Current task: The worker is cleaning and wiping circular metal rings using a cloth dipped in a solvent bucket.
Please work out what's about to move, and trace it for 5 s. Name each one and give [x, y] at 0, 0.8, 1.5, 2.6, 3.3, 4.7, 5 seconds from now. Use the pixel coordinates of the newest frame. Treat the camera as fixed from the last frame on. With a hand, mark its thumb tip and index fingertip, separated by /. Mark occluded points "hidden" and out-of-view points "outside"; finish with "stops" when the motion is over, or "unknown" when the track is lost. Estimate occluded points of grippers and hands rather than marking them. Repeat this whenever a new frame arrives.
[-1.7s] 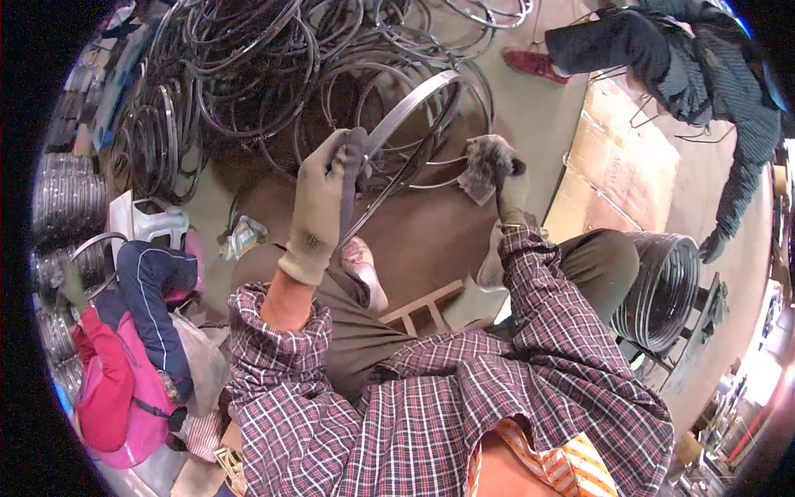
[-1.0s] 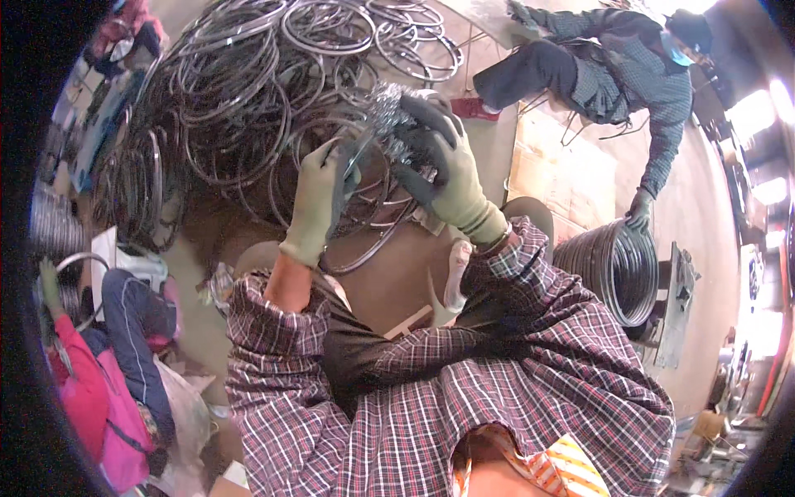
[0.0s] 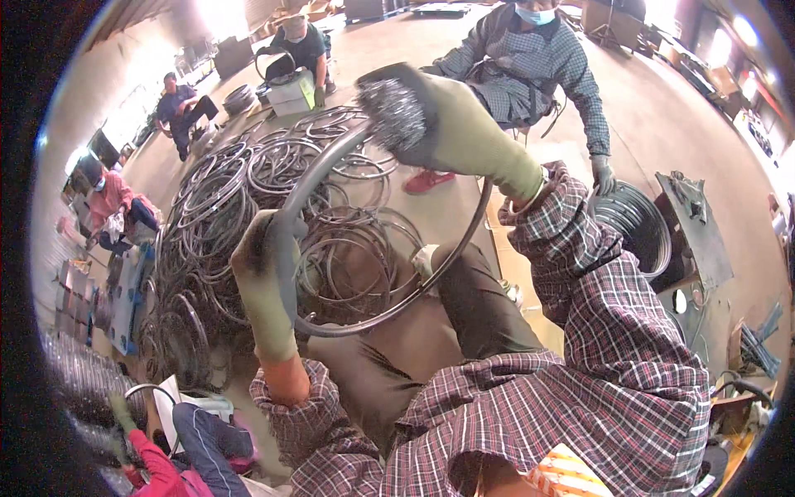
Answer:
large metal ring: [383, 226] [392, 204] [375, 208] [363, 209] [394, 197] [370, 216] [366, 185]
steel wool scrubber: [393, 112] [493, 127] [491, 168] [521, 306] hidden hidden hidden
white and orange wiping cloth: hidden hidden hidden hidden [352, 105] [457, 215] [489, 99]
left hand: [274, 219]/[292, 226] [277, 184]/[286, 185] [245, 187]/[256, 175] [231, 213]/[241, 208] [308, 147]/[305, 124] [245, 220]/[254, 212] [203, 291]/[223, 250]
right hand: [394, 149]/[379, 78] [472, 154]/[480, 119] [490, 168]/[486, 158] [524, 316]/[526, 296] [431, 113]/[402, 47] [472, 212]/[462, 203] [501, 94]/[494, 80]

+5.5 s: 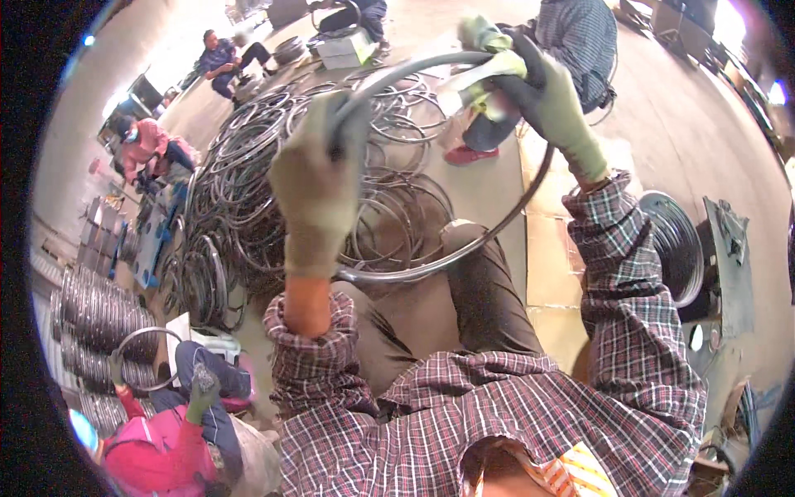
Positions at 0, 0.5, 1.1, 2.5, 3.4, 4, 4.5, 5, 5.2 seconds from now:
large metal ring: [441, 165] [438, 175] [394, 145] [387, 186] [435, 177] [484, 139] [454, 151] [447, 149] [475, 153]
white and orange wiping cloth: [482, 75] [539, 140] [516, 153] hidden hidden hidden [533, 331] stops
left hand: [357, 119]/[343, 101] [336, 135]/[326, 113] [246, 197]/[261, 187] [302, 236]/[318, 245] [311, 235]/[334, 248] [333, 199]/[376, 218] [313, 208]/[353, 223] [340, 203]/[374, 221] [398, 208]/[420, 234]
right hand: [499, 83]/[502, 54] [545, 156]/[554, 136] [527, 142]/[519, 132] [530, 305]/[533, 303] [509, 241]/[516, 220] [509, 278]/[516, 250] [517, 319]/[524, 314] [524, 251]/[526, 222] [452, 296]/[451, 244]

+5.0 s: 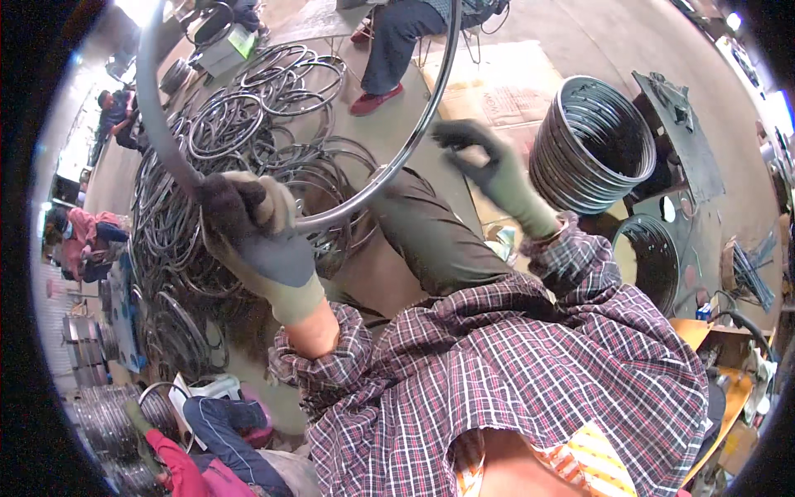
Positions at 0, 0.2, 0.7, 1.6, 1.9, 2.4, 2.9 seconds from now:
large metal ring: [298, 81] [339, 73] [309, 103] [317, 214] [337, 223] [334, 224] [330, 213]
left hand: [207, 190]/[252, 192] [259, 165]/[304, 182] [239, 196]/[255, 179] [154, 308]/[189, 315] [152, 327]/[194, 337] [138, 344]/[191, 351] [159, 323]/[197, 326]
right hand: [450, 160]/[441, 129] [385, 236]/[359, 181] [515, 111]/[481, 106] [488, 160]/[474, 166] [479, 183]/[474, 180] [494, 185]/[482, 191] [522, 159]/[510, 155]

